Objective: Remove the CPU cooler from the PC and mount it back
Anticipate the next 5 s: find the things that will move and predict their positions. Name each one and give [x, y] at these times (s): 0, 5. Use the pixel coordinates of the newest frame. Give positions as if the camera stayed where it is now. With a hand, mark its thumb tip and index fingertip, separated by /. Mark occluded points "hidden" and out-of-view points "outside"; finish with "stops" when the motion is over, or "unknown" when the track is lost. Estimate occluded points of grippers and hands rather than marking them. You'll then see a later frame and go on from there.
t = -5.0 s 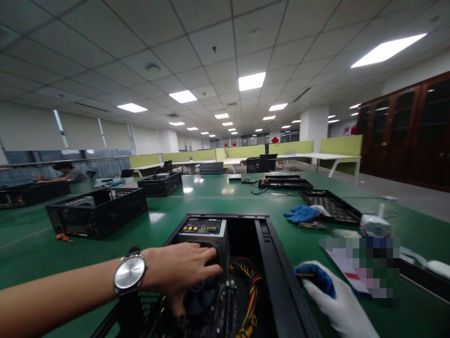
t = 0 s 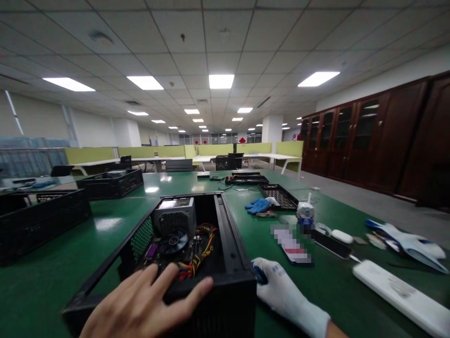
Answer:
open black PC case: [174, 263] [194, 205]
right hand: [255, 283]/[249, 280] [219, 273]/[216, 265]

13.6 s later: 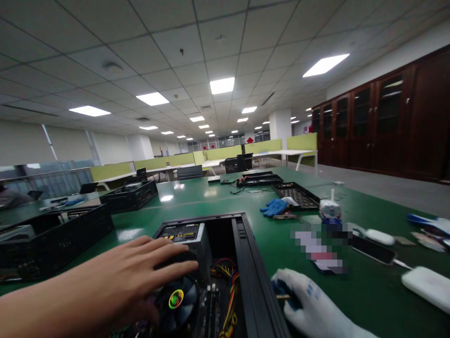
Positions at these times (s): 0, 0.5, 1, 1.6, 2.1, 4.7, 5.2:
open black PC case: [204, 286] [204, 286] [193, 277] [205, 213] stops
small screwdriver: [283, 297] [279, 300] [280, 298] [270, 288] [239, 262] [224, 275] [222, 271]
right hand: [289, 303]/[273, 280] [291, 308]/[277, 296] [291, 311]/[277, 296] [279, 298]/[264, 265] [241, 267]/[239, 259] [221, 285]/[223, 277] [222, 277]/[219, 270]

